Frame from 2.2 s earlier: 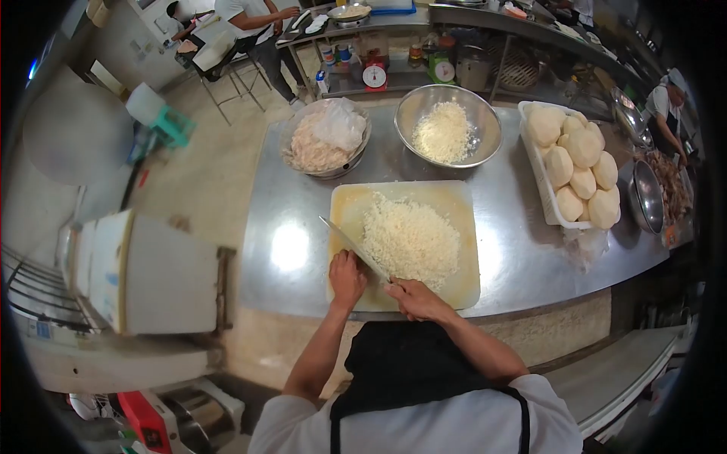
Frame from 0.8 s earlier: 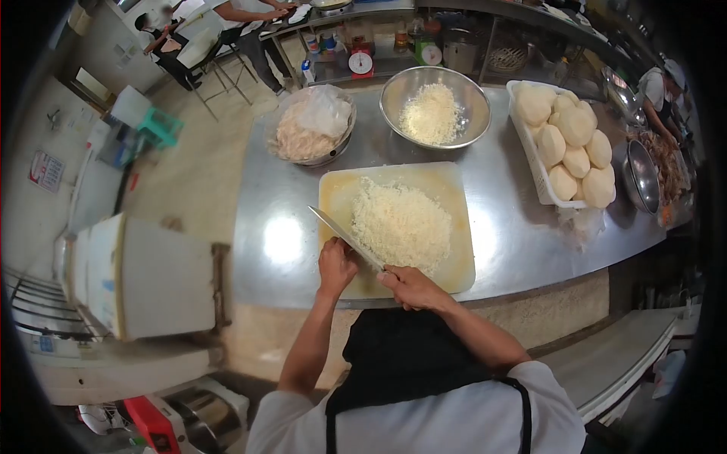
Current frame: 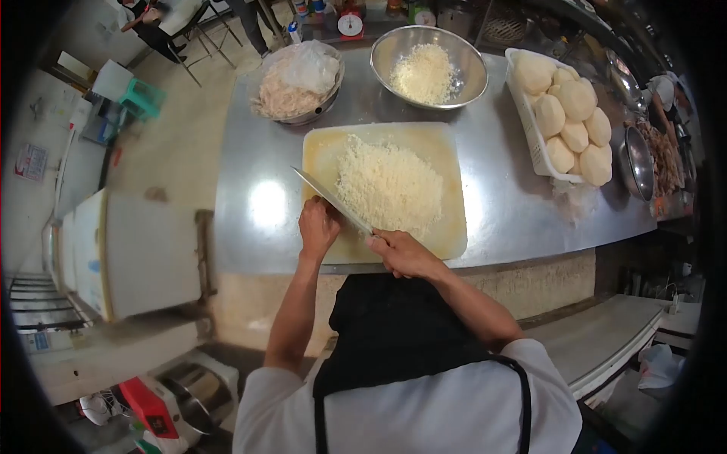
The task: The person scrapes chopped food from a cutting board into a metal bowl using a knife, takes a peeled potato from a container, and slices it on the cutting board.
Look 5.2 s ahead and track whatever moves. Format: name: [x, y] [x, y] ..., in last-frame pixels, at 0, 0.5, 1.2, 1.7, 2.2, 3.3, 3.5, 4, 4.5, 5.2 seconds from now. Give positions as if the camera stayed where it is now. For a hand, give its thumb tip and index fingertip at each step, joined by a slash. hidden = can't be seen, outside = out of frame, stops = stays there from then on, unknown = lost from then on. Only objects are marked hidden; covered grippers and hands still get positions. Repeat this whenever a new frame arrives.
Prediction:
steel cleaver with wooden handle: [337, 204] [353, 206] [343, 205] [345, 194] [340, 201] [340, 200] [343, 205] [343, 204] [343, 191] [341, 197]
left hand: [329, 213]/[331, 204] [334, 209]/[335, 205] [332, 214]/[332, 206] [334, 202]/[335, 200] [331, 211]/[330, 206] [325, 228]/[322, 221] [323, 236]/[323, 226] [325, 220]/[324, 212] [332, 199]/[332, 197] [329, 207]/[327, 197]
right hand: [368, 241]/[375, 234] [375, 229]/[375, 231] [371, 240]/[374, 233] [375, 230]/[376, 242] [371, 237]/[372, 237] [368, 236]/[370, 233] [371, 234]/[374, 232] [372, 234]/[371, 236] [377, 230]/[377, 225] [373, 234]/[373, 236]

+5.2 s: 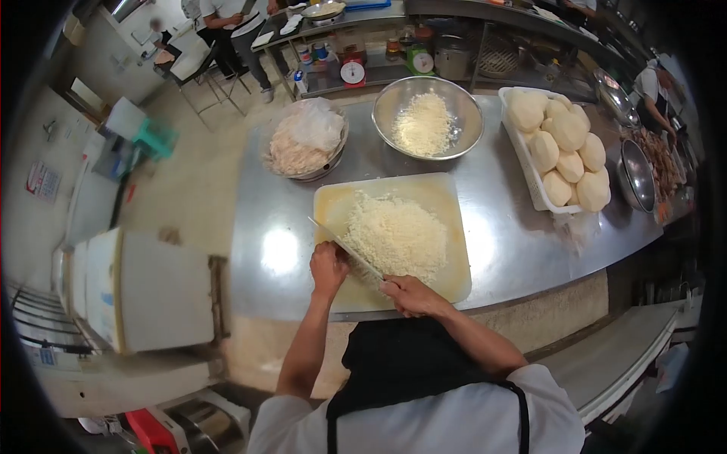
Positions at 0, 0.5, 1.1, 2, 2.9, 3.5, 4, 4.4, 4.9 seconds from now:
steel cleaver with wooden handle: [350, 251] [346, 253] [354, 244] [449, 227] [364, 230] [394, 241] [419, 222] [399, 227] [379, 234]
pile of chopped potato: [396, 237] [396, 237] [396, 237] [400, 244] [390, 244] [397, 246] [402, 253] [399, 249] [390, 248]
left hand: [339, 259]/[338, 249] [337, 262]/[336, 251] [342, 249]/[342, 243] [377, 209]/[381, 199] [324, 242]/[319, 226] [360, 207]/[351, 189] [394, 214]/[399, 216] [350, 256]/[338, 242] [326, 260]/[327, 243]
right hand: [381, 284]/[381, 285] [376, 287]/[380, 279] [376, 280]/[378, 282] [462, 274]/[467, 264] [382, 273]/[381, 281] [416, 300]/[415, 284] [441, 266]/[446, 248] [420, 266]/[417, 267] [396, 274]/[400, 273]

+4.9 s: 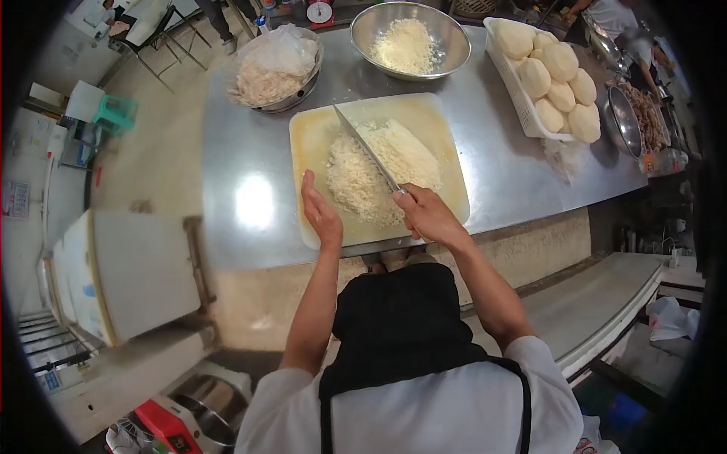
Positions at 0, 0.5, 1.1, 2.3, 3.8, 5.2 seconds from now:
steel cleaver with wooden handle: [369, 151] [385, 127] [394, 143] [427, 172] [455, 165] [405, 164]
pile of chopped potato: [382, 168] [372, 173] [378, 169] [383, 170] [407, 150] [376, 170]
left hand: [310, 188]/[309, 171] [403, 171]/[391, 139] [422, 171]/[406, 130] [397, 205]/[374, 168] [462, 162]/[446, 129] [400, 213]/[377, 167]
right hand: [394, 193]/[395, 195] [414, 193]/[402, 210] [431, 217]/[420, 231] [421, 236]/[432, 225] [452, 231]/[445, 230] [432, 215]/[435, 199]

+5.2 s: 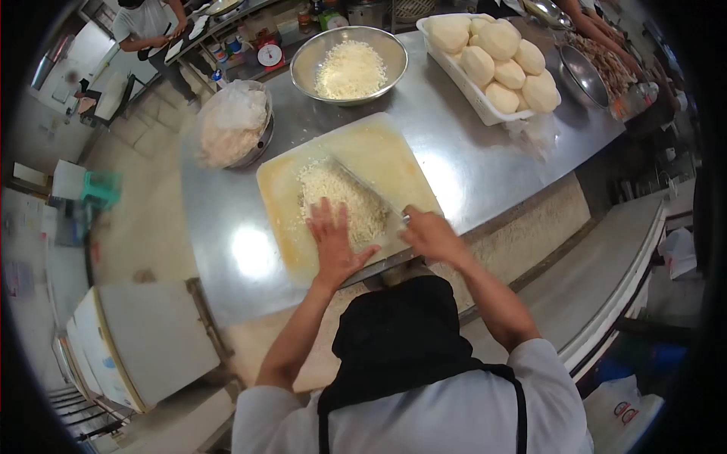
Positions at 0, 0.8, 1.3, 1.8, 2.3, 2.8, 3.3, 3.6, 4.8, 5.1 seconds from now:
steel cleaver with wooden handle: [367, 190] [385, 202] [410, 117] [422, 170] [340, 179] [428, 178] [358, 201] [378, 190] [348, 158] [345, 203]
pile of chopped potato: [343, 202] [343, 197] [373, 107] [340, 198] [334, 214] [340, 203] [330, 194] [341, 184] [329, 204] [325, 215]
left hand: [373, 237]/[339, 200] [386, 203]/[360, 181] [404, 115]/[379, 82] [308, 123]/[305, 115] [292, 195]/[287, 178] [359, 236]/[330, 198] [362, 199]/[330, 183] [376, 189]/[347, 171] [309, 201]/[312, 184] [285, 200]/[277, 187]
right hand: [404, 232]/[405, 216] [393, 265]/[391, 259] [418, 188]/[409, 184] [461, 234]/[458, 224] [395, 212]/[383, 201] [455, 216]/[451, 218] [370, 251]/[372, 255] [393, 250]/[389, 250] [398, 190]/[390, 180] [385, 241]/[384, 228]

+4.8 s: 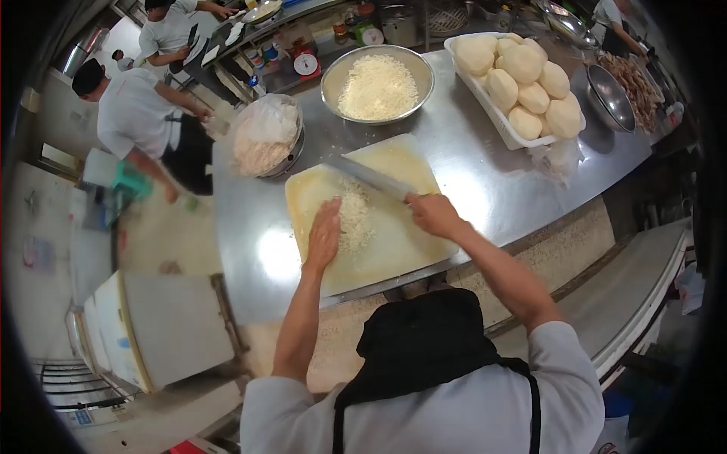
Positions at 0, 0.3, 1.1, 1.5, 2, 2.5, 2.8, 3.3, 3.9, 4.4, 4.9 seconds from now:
steel cleaver with wooden handle: [370, 178] [364, 221] [362, 245] [393, 180] [439, 206] [321, 225] [392, 191] [396, 225] [394, 176] [441, 219] [326, 198]
pile of chopped potato: [352, 219] [348, 229] [345, 224] [355, 156] [379, 88] stops
left hand: [331, 217]/[335, 201] [310, 213]/[303, 200] [357, 229]/[333, 216] [380, 153]/[354, 135] [330, 143]/[314, 137] [346, 280]/[305, 261] [345, 278]/[306, 261] [355, 269]/[323, 244] [383, 115]/[360, 89] [326, 137]/[310, 125] [346, 274]/[308, 255]
right hand: [416, 212]/[409, 201] [398, 260]/[399, 248] [377, 286]/[381, 292] [402, 236]/[401, 237] [475, 264]/[471, 248] [378, 240]/[367, 232] [441, 232]/[436, 219] [418, 275]/[421, 270] [405, 256]/[406, 244] [464, 273]/[466, 267] [362, 226]/[363, 213]

